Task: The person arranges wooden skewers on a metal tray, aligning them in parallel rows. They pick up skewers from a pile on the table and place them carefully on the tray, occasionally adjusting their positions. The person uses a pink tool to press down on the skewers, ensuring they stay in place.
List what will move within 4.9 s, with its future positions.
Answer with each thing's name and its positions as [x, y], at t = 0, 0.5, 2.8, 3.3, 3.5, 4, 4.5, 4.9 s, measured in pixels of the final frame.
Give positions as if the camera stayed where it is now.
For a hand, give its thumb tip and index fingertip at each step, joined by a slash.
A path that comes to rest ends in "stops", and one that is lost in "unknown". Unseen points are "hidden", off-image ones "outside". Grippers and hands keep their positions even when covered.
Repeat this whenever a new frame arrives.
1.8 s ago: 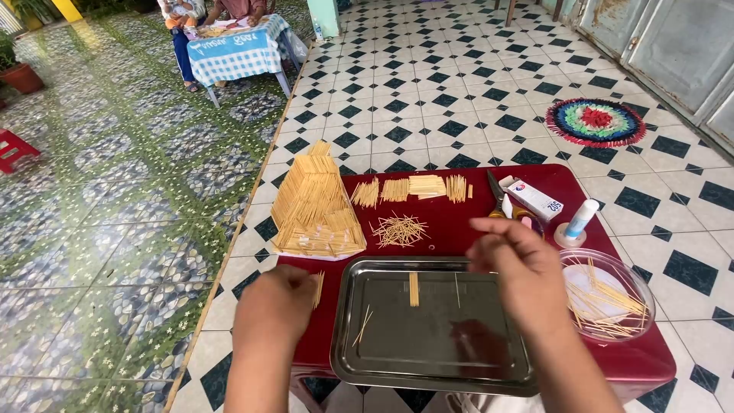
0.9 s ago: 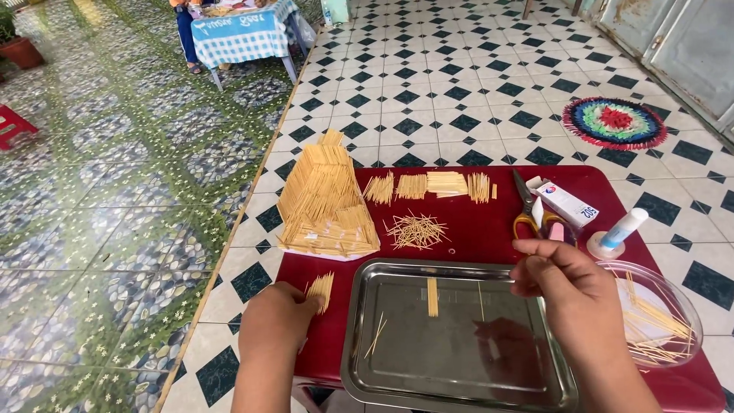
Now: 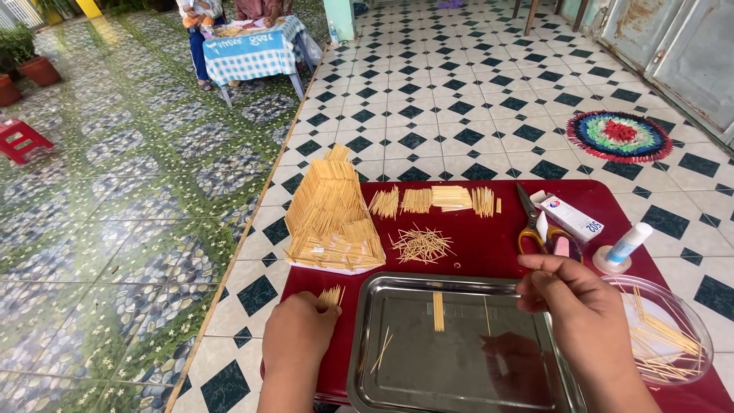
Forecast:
left hand: [336, 310]/[328, 315] [335, 289]/[329, 286] outside [297, 320]/[299, 318] [316, 310]/[308, 321] [321, 318]/[309, 323] stops

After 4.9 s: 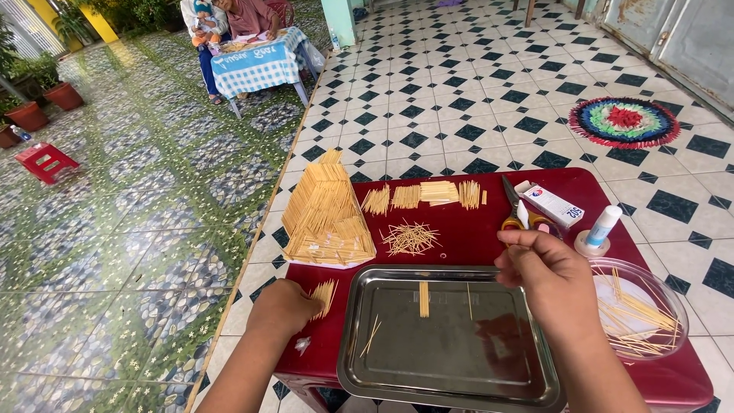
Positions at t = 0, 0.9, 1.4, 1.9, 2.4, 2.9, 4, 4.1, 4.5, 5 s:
single wooden toothpick: hidden hidden [311, 291] [398, 263] [403, 282] [421, 303] [430, 291] [438, 286] [436, 288] [430, 286]
left hand: [319, 306]/[309, 315] [316, 301]/[311, 310] [307, 301]/[315, 297] [396, 276]/[405, 271] [404, 297]/[411, 289] [412, 307]/[419, 303] [407, 295]/[417, 290] [399, 293]/[408, 286] [392, 291]/[401, 283] [399, 291]/[407, 288]
right hand: [517, 247]/[500, 235] [517, 244]/[500, 235] [517, 245]/[500, 236] [498, 262]/[481, 253] [447, 292]/[435, 278] [429, 310]/[420, 294] [452, 292]/[449, 297] [460, 289]/[457, 293] [456, 292]/[455, 289] [452, 289]/[451, 290]

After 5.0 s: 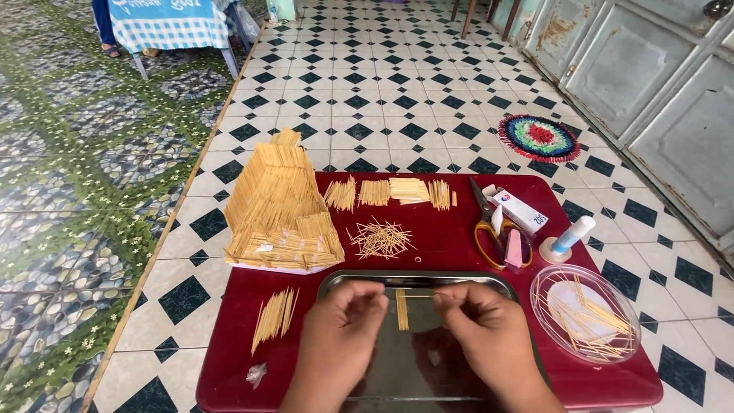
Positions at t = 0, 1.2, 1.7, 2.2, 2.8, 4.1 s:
single wooden toothpick: [415, 296] [404, 306] stops
left hand: [385, 305]/[392, 300] [408, 311]/[409, 316] [409, 314]/[410, 317] [409, 320]/[409, 323] [409, 322]/[406, 326] [409, 318]/[410, 322]
right hand: [441, 300]/[437, 301] [438, 330]/[422, 314] [441, 336]/[416, 314] [442, 333]/[418, 297] [442, 335]/[416, 301] [442, 344]/[419, 331]

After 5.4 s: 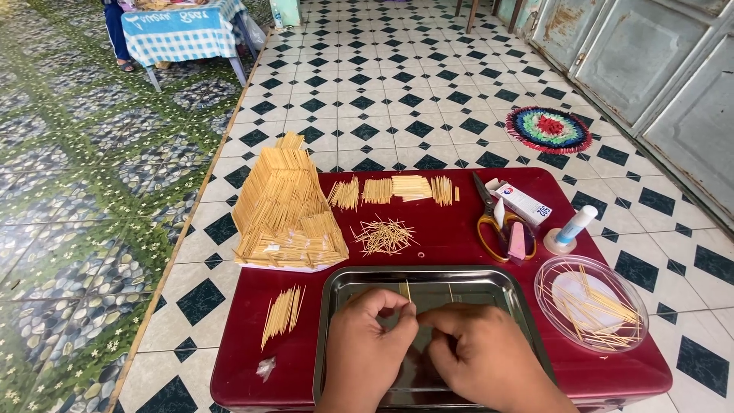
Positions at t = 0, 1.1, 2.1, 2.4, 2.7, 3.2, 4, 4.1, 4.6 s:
left hand: [410, 312]/[411, 315] [406, 318]/[401, 320] [396, 297]/[401, 302] [409, 302]/[413, 310] [413, 308]/[416, 316] [407, 304]/[407, 319] [410, 308]/[409, 319] [411, 313]/[410, 321] [409, 305]/[406, 318]
right hand: [445, 335]/[420, 330] [447, 322]/[423, 298] [449, 315]/[428, 275] [437, 330]/[411, 300] [445, 329]/[414, 299] [435, 333]/[413, 323] [443, 327]/[419, 309] [445, 331]/[411, 297] [438, 329]/[418, 313]

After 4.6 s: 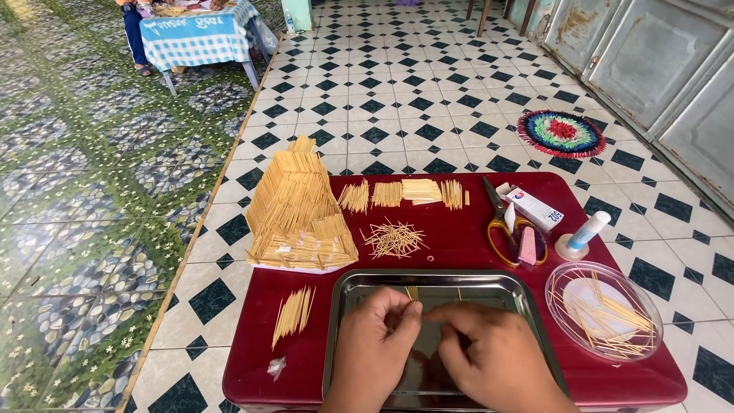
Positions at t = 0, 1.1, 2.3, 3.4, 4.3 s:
left hand: [419, 307]/[416, 320] [404, 301]/[405, 290] [408, 310]/[407, 300] [406, 331]/[419, 304] [405, 329]/[415, 303]
right hand: [448, 332]/[428, 315] [444, 292]/[442, 291] [430, 322]/[440, 325] [429, 327]/[433, 323] [428, 328]/[431, 323]

